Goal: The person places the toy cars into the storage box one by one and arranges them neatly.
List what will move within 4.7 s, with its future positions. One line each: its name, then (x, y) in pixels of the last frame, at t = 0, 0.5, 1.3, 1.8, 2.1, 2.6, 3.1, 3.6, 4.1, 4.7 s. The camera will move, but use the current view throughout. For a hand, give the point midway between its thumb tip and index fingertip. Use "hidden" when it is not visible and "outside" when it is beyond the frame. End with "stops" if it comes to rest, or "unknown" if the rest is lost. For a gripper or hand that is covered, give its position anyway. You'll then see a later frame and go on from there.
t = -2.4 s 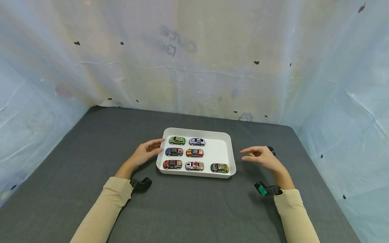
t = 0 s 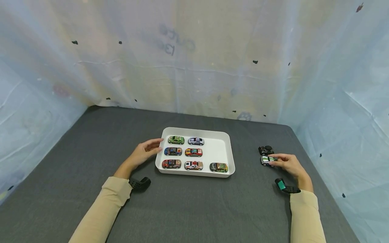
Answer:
white, green and blue toy car: (268, 161) (264, 159) (257, 155) (250, 153) (245, 153) (236, 152) (229, 151) (224, 152) (220, 154) (219, 154)
right hand: (268, 160) (263, 158) (256, 154) (249, 152) (244, 151) (236, 151) (228, 151) (223, 151) (219, 152) (217, 153)

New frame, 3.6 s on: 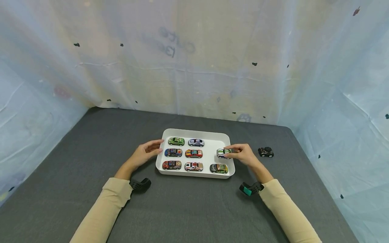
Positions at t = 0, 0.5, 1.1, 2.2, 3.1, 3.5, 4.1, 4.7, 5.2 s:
right hand: (223, 152) (219, 154) (217, 154) (229, 150) (254, 143) (264, 143) (267, 146) (267, 148) (266, 150)

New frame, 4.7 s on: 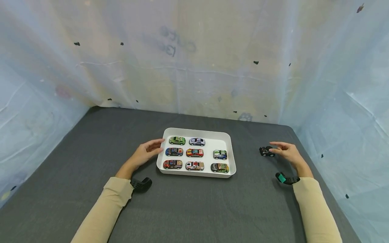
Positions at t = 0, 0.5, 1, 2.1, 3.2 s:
black toy jeep: (267, 151) (267, 152) (267, 152) (260, 145) (248, 140)
right hand: (269, 147) (268, 149) (268, 149) (260, 143) (247, 138)

